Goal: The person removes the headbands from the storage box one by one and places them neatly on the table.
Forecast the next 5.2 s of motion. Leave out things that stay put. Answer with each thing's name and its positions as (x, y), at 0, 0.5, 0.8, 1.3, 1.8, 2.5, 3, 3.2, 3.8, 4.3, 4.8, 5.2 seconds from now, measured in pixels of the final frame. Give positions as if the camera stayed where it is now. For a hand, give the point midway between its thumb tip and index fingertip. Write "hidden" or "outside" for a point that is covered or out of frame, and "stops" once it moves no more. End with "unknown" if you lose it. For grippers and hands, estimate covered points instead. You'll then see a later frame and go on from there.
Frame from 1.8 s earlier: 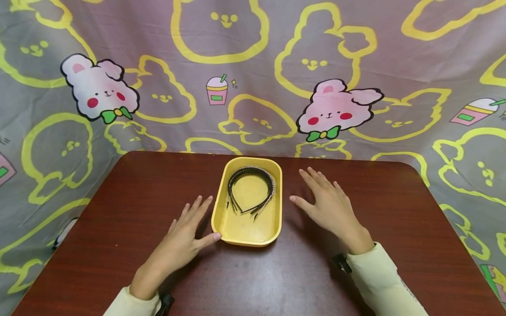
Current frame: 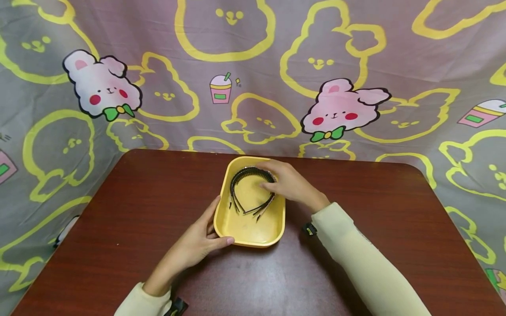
right hand: (257, 175) (251, 171) stops

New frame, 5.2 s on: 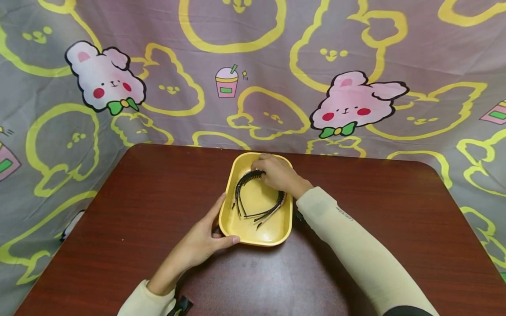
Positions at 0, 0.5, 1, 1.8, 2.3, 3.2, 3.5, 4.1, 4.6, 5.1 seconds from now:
black toothed headband: (260, 190) (260, 190) (260, 190) (259, 188) (258, 185) (262, 179) (268, 177) (287, 170) (303, 167) (319, 167)
right hand: (257, 173) (257, 172) (256, 172) (257, 169) (259, 165) (266, 156) (271, 154) (290, 148) (304, 145) (319, 146)

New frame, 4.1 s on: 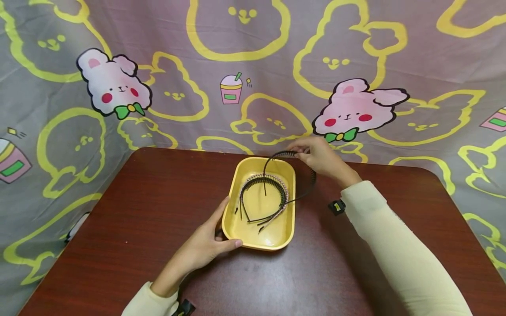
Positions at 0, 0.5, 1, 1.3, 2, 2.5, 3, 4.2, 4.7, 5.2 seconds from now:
black toothed headband: (289, 174) (305, 171) (321, 172) (329, 172) (331, 177) (330, 180) stops
right hand: (292, 153) (306, 150) (321, 151) (328, 152) (332, 156) (329, 160) (327, 163) (321, 165) stops

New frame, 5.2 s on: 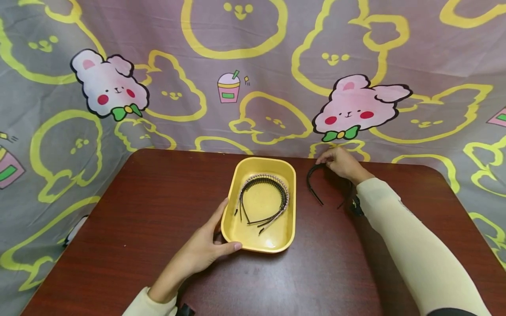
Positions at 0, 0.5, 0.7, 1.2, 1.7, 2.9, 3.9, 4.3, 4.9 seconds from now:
right hand: (323, 164) (323, 161) (324, 160) (326, 159) (326, 165) (305, 168) (284, 169) (276, 171) (269, 169)

